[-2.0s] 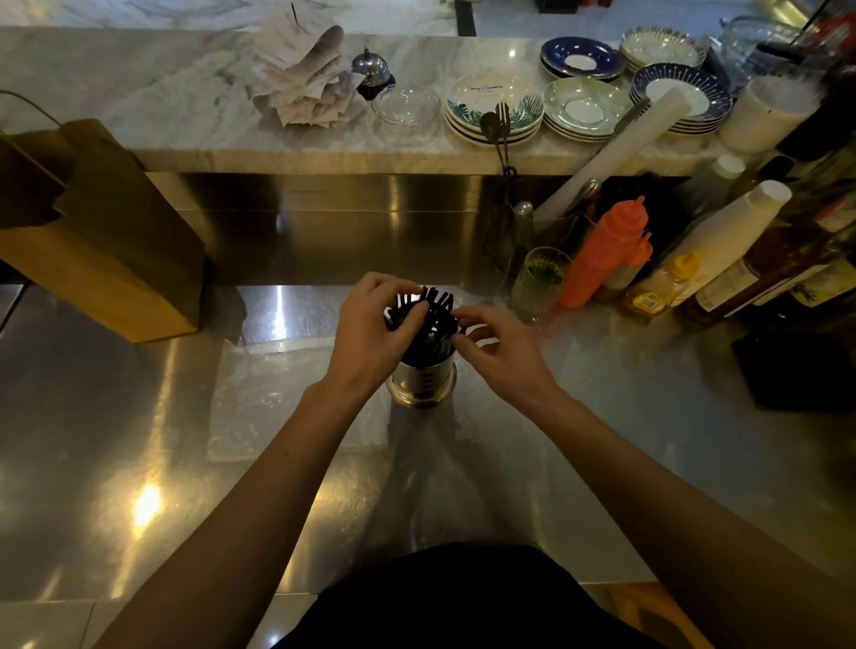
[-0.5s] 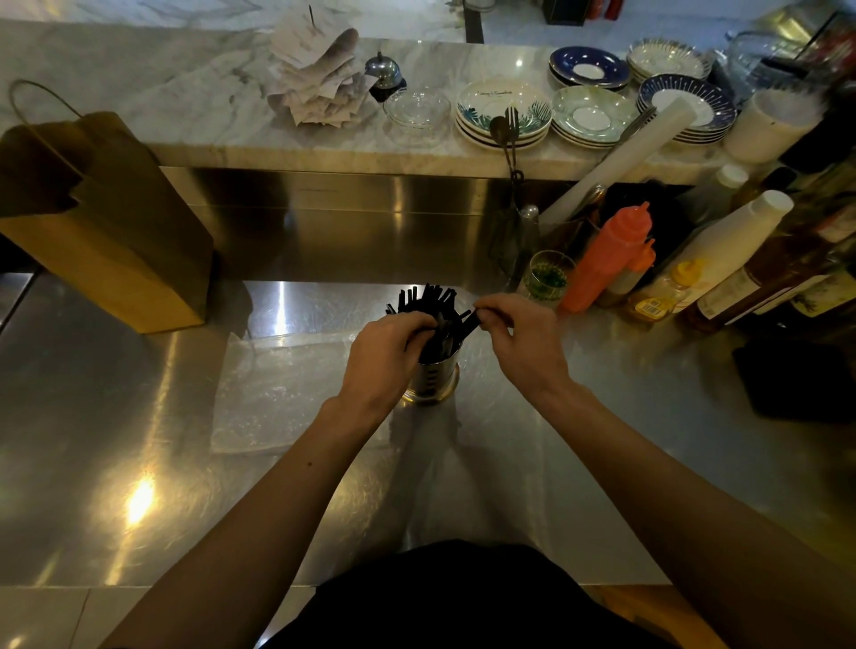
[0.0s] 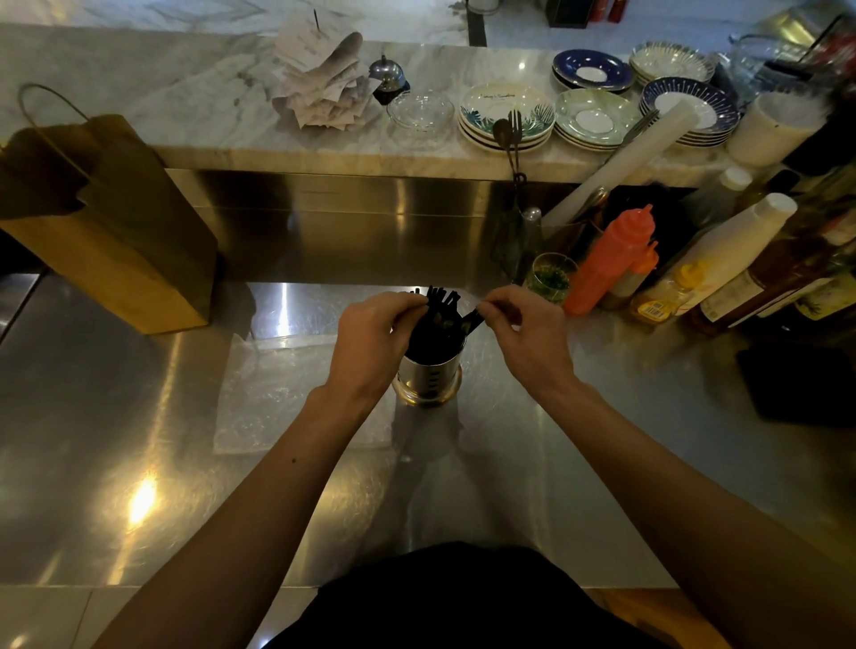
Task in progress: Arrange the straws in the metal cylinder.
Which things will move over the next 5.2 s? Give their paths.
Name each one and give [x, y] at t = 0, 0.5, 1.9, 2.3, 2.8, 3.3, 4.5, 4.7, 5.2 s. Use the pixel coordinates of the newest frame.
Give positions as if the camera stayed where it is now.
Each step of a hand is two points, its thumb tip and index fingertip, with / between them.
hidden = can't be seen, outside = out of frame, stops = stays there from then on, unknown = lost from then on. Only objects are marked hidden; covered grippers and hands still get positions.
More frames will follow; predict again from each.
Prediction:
small bunch of black straws: [471, 321] [473, 317] [456, 299] [441, 296] [446, 297] [442, 309] [429, 291] [450, 287] [504, 280]
left hand: [418, 309]/[423, 298] [430, 319]/[439, 308] [424, 273]/[434, 274] [428, 258]/[442, 244] [437, 260]/[461, 266] [450, 276]/[466, 286] [407, 255]/[422, 253] [421, 259]/[436, 257] [400, 287]/[400, 266]
right hand: [484, 305]/[479, 305] [497, 296]/[488, 296] [549, 299]/[547, 292] [492, 322]/[477, 313] [470, 337]/[452, 340] [419, 294]/[410, 269] [481, 308]/[471, 307] [497, 299]/[491, 289] [523, 264]/[515, 259]

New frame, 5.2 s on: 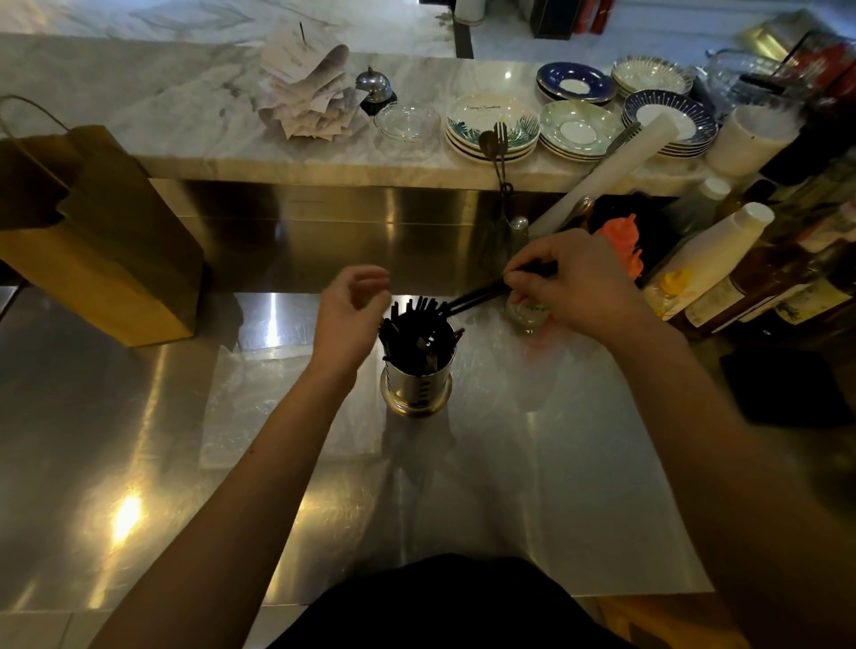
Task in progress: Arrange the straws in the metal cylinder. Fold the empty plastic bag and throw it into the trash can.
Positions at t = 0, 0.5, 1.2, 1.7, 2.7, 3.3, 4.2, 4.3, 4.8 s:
small bunch of black straws: [492, 290] [446, 314] hidden hidden hidden hidden hidden hidden hidden
clear plastic bag: [281, 404] [281, 404] [281, 404] [281, 404] [285, 406] [271, 412] [323, 363] [353, 373] [318, 327]
left hand: [389, 298]/[389, 277] [405, 322]/[414, 301] [379, 343]/[358, 312] [434, 354]/[413, 316] [250, 416]/[230, 398] [223, 436]/[213, 427] [288, 362]/[278, 334] [294, 357]/[296, 347] [254, 333]/[271, 321]
right hand: [510, 275]/[503, 269] [452, 306]/[450, 297] [419, 323]/[446, 277] [444, 322]/[439, 310] [365, 433]/[382, 418] [363, 418]/[365, 412] [408, 286]/[402, 268] [429, 256]/[439, 228] [412, 317]/[396, 302]

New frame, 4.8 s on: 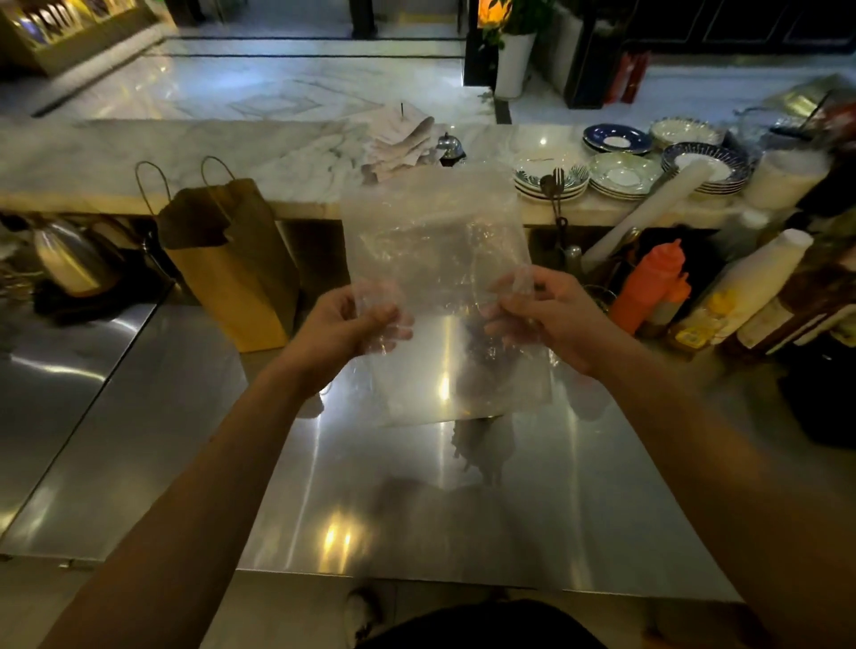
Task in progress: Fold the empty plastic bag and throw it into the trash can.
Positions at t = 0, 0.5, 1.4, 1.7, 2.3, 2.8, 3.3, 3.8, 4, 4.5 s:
clear plastic bag: [445, 294] [388, 335] [363, 325] [414, 318] [376, 259] [368, 278] [365, 315] [230, 336] [138, 347] outside
left hand: [387, 308]/[396, 302] [328, 289]/[337, 299] [397, 260]/[390, 280] [382, 269]/[382, 284] [334, 265]/[345, 280] [351, 290]/[365, 277] [316, 297]/[334, 301] [273, 323]/[279, 320] [177, 327]/[177, 321] outside
right hand: [504, 300]/[491, 289] [493, 293]/[492, 289] [436, 210]/[413, 205] [448, 214]/[445, 214] [436, 233]/[413, 262] [434, 289]/[421, 273] [461, 287]/[444, 295] [310, 302]/[291, 267] [210, 330]/[209, 293] outside

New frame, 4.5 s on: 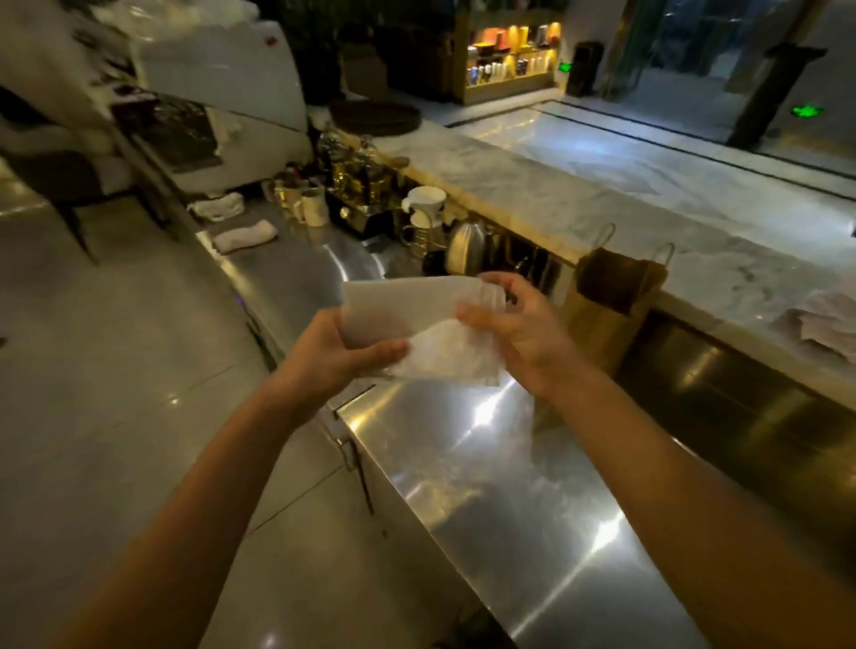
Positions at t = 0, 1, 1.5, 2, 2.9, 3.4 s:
clear plastic bag: [423, 328] outside hidden hidden outside outside
left hand: [403, 350]/[404, 323] outside unknown
right hand: [455, 321]/[468, 282] outside unknown

